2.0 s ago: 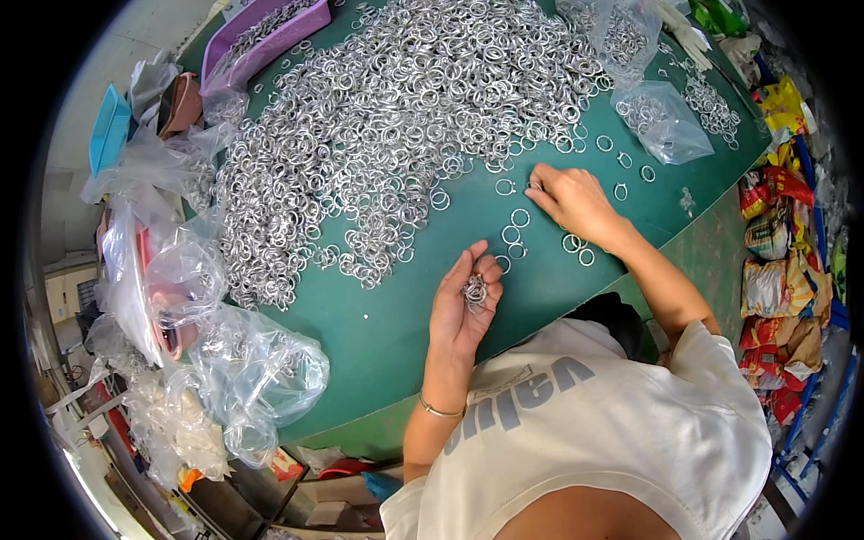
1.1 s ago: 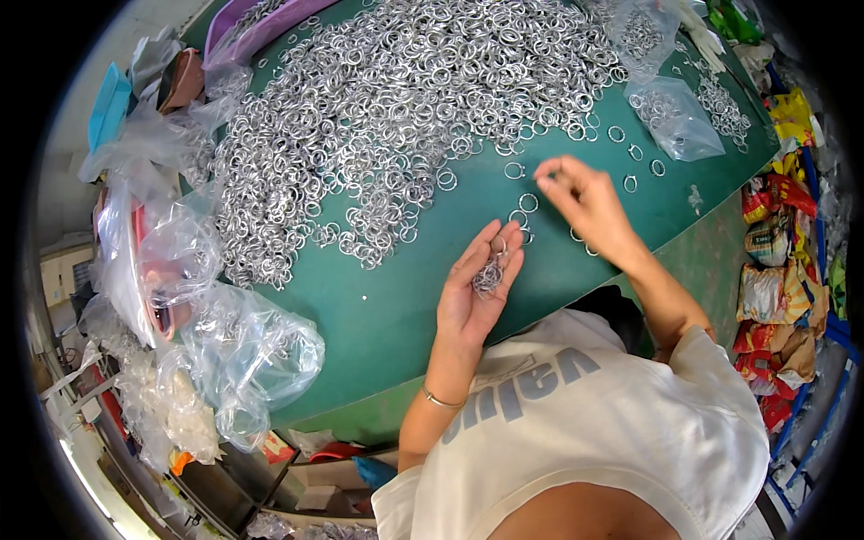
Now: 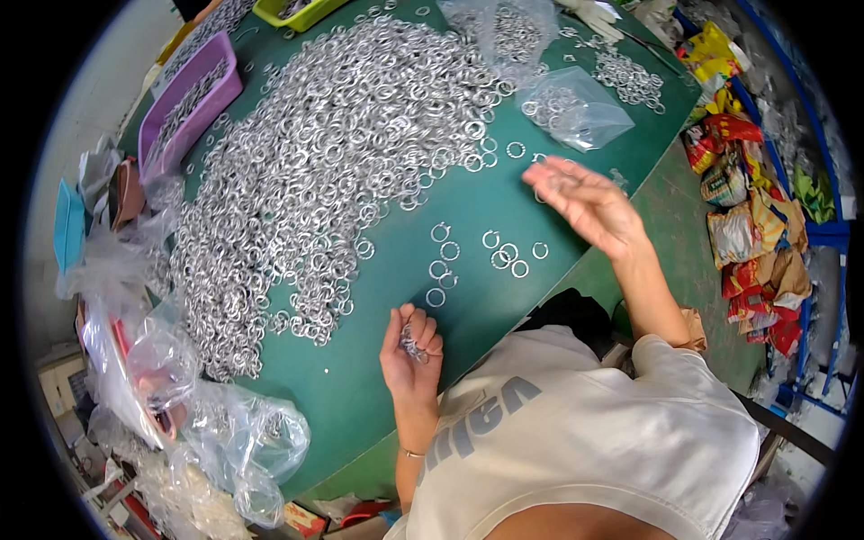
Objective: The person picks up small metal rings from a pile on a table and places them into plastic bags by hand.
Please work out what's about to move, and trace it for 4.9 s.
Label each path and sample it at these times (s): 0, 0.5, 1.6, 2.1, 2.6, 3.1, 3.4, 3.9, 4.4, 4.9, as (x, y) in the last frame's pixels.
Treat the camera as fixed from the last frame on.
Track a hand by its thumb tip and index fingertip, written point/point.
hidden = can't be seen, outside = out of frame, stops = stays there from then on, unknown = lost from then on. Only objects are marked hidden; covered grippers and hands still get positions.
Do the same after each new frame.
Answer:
handful of small silver rings: (412, 343) (417, 348) (425, 346) (423, 346) (417, 342) (412, 337) (414, 343) (419, 354) (401, 420) (387, 416)
silver ring with tab: (440, 232) (440, 232) (440, 232) (441, 231) (460, 242) hidden hidden hidden hidden hidden
silver ring with tab: (543, 194) (543, 194) (536, 171) hidden hidden hidden hidden hidden hidden hidden
silver ring with tab: (447, 281) (447, 281) (447, 281) (447, 281) (447, 281) (456, 290) (474, 237) (411, 257) (326, 412) hidden
left hand: (394, 311)/(409, 309) (402, 312)/(417, 311) (415, 315)/(429, 325) (407, 314)/(421, 308) unknown
right hand: (566, 184)/(548, 159) (598, 132)/(589, 119) (537, 172)/(531, 163) (443, 228)/(454, 213) (457, 211)/(452, 219) (464, 282)/(462, 268) (446, 248)/(445, 234) (411, 262)/(410, 247) (310, 400)/(310, 410) (357, 405)/(345, 402)

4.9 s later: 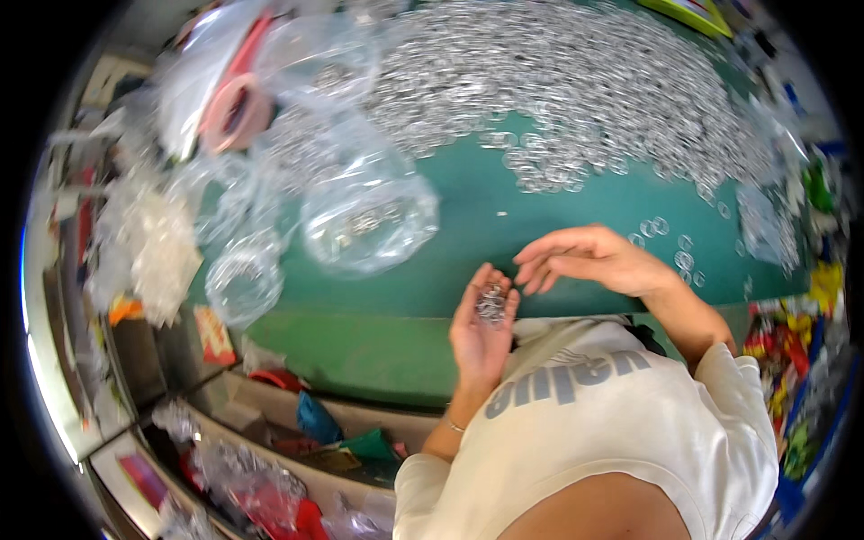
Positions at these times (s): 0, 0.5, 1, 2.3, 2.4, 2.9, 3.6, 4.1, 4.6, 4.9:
handful of small silver rings: (491, 304) (541, 266) (477, 268) (370, 220) stops
small stack of silver rings: hidden hidden hidden hidden hidden (678, 228) (716, 277) (665, 249) (676, 238) (662, 224)
left hand: (472, 288)/(486, 267) (519, 241)/(548, 222) (430, 253)/(468, 214) (519, 265)/(523, 242) (579, 257)/(588, 225) (609, 241)/(612, 214) (616, 246)/(626, 224) (612, 242)/(617, 218) (610, 215)/(611, 211) (608, 221)/(609, 207)
right hand: (555, 260)/(522, 251) (655, 255)/(672, 219) (609, 247)/(613, 209) (655, 255)/(661, 230) (650, 254)/(655, 236) (685, 234)/(671, 218) (705, 273)/(707, 266) (662, 257)/(670, 257) (663, 240)/(668, 222) (638, 214)/(638, 203)

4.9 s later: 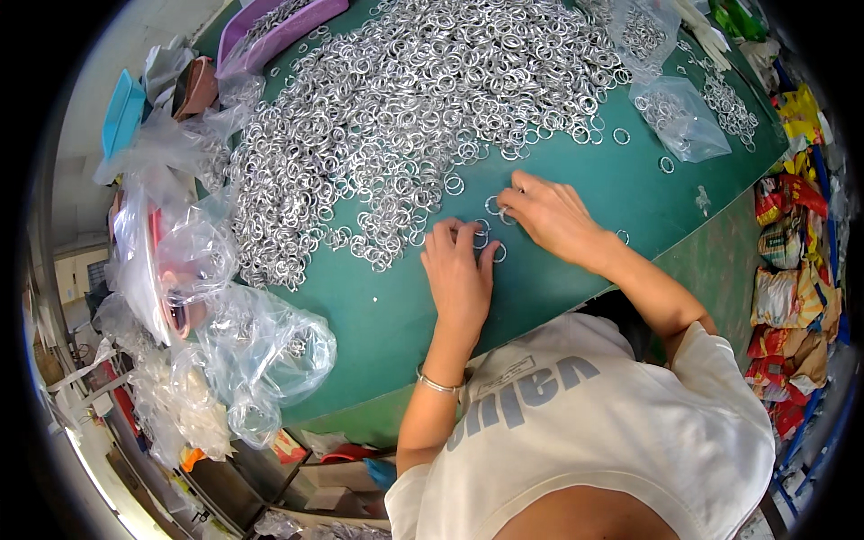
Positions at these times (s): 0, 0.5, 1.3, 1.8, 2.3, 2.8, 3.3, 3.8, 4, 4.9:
small stack of silver rings: (542, 210) (501, 202) (568, 219) (534, 230) (500, 242) (486, 285) (227, 287) hidden hidden hidden
small bunch of silver rings: hidden hidden hidden hidden hidden (515, 277) (470, 281) (411, 310) (398, 335) (210, 376)
left hand: (483, 240)/(474, 228) (459, 244)/(447, 229) (481, 237)/(480, 222) (498, 263)/(487, 234) (471, 278)/(474, 263) (462, 277)/(489, 269) (212, 293)/(214, 279) (383, 314)/(398, 287) (390, 317)/(399, 294) (199, 396)/(197, 379)
right hand: (515, 211)/(507, 202) (506, 207)/(512, 200) (569, 227)/(581, 210) (526, 230)/(532, 223) (503, 256)/(503, 235) (488, 284)/(481, 273) (464, 257)/(450, 265) (428, 313)/(401, 289) (418, 355)/(384, 328) (465, 269)/(451, 272)

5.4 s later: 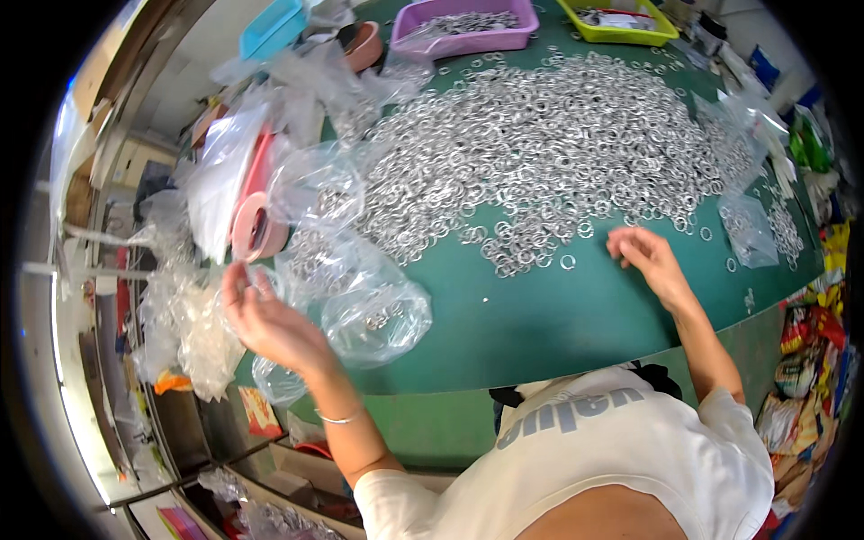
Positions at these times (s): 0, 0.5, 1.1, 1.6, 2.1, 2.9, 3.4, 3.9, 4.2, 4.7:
clump of silver rings: hidden hidden (533, 249) (481, 245) (501, 216) hidden hidden hidden hidden hidden
clump of silver rings: hidden hidden hidden (593, 255) (619, 220) hidden hidden hidden hidden hidden
clump of silver rings: hidden hidden hidden hidden hidden (540, 248) (537, 247) (496, 231) (490, 223) (494, 218)
clump of silver rings: hidden hidden hidden hidden hidden (564, 255) (574, 256) (616, 200) (627, 193) hidden
left hand: (257, 285)/(244, 262) (563, 242)/(551, 195) (547, 273)/(546, 232) (483, 238)/(476, 223) (510, 231)/(497, 187) (518, 263)/(526, 254) (559, 275)/(563, 229) (486, 211)/(484, 201) (499, 217)/(488, 190) (511, 219)/(504, 192)
right hand: (617, 245)/(609, 237) (565, 218)/(565, 181) (576, 257)/(574, 193) (584, 281)/(585, 231) (609, 223)/(611, 216) (575, 272)/(582, 255) (573, 273)/(569, 226) (615, 199)/(602, 191) (626, 188)/(614, 178) (628, 282)/(626, 269)

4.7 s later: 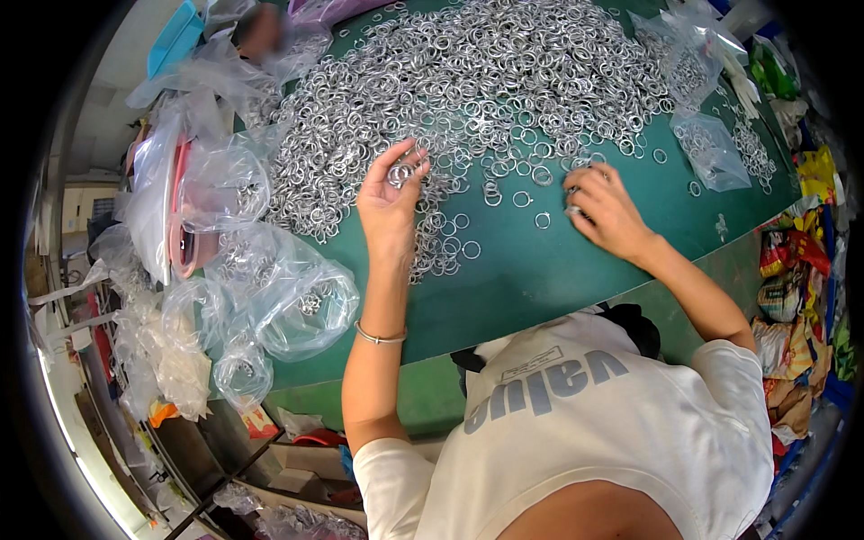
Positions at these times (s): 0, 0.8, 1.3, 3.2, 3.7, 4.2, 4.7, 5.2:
silver ring: hidden hidden hidden (495, 272) (445, 300) (440, 308) (409, 306) (407, 307)
silver ring: hidden hidden hidden hidden hidden (463, 309) (443, 305) (433, 313)
silver ring: hidden hidden hidden hidden hidden hidden (562, 203) (499, 256)
left hand: (421, 168)/(409, 141) (486, 203)/(494, 181) (452, 215)/(454, 197) (497, 295)/(494, 276) (450, 312)/(439, 293) (465, 321)/(452, 296) (443, 321)/(429, 299) (441, 316)/(429, 299)
right hand: (575, 215)/(570, 202) (570, 178)/(550, 164) (560, 195)/(559, 186) (534, 274)/(515, 251) (486, 252)/(469, 242) (464, 297)/(460, 291) (502, 274)/(496, 264) (514, 267)/(512, 262)

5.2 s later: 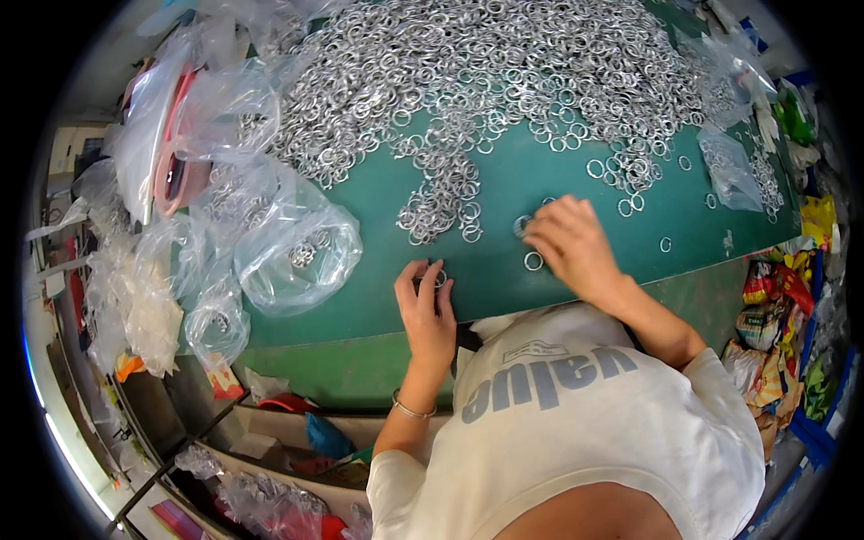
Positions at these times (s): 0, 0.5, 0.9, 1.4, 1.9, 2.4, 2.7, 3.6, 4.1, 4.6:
silver ring: (415, 268) (413, 270) (394, 266) stops
silver ring: (440, 278) (458, 270) (420, 271) stops
silver ring: (524, 227) (546, 245) (546, 245) (558, 257) (555, 260) (550, 257) (547, 255) (547, 255) (547, 255) (554, 257)
silver ring: (595, 169) (598, 168) (562, 243) hidden hidden hidden (566, 261) (566, 261) (566, 261) hidden
left hand: (447, 284)/(438, 263) (468, 281)/(457, 260) (489, 283)/(478, 257) (558, 271)/(560, 244) (547, 279)/(552, 251) (478, 280)/(470, 259) (446, 285)/(442, 274) (409, 271)/(399, 263) (523, 282)/(524, 257) (559, 261)/(556, 238)
right hand: (535, 241)/(535, 236) (593, 180)/(597, 158) (569, 251)/(570, 231) (630, 199)/(632, 173) (630, 218)/(638, 213) (500, 275)/(495, 264) (653, 197)/(663, 185) (604, 255)/(607, 249) (601, 252)/(605, 228) (603, 249)/(607, 229)

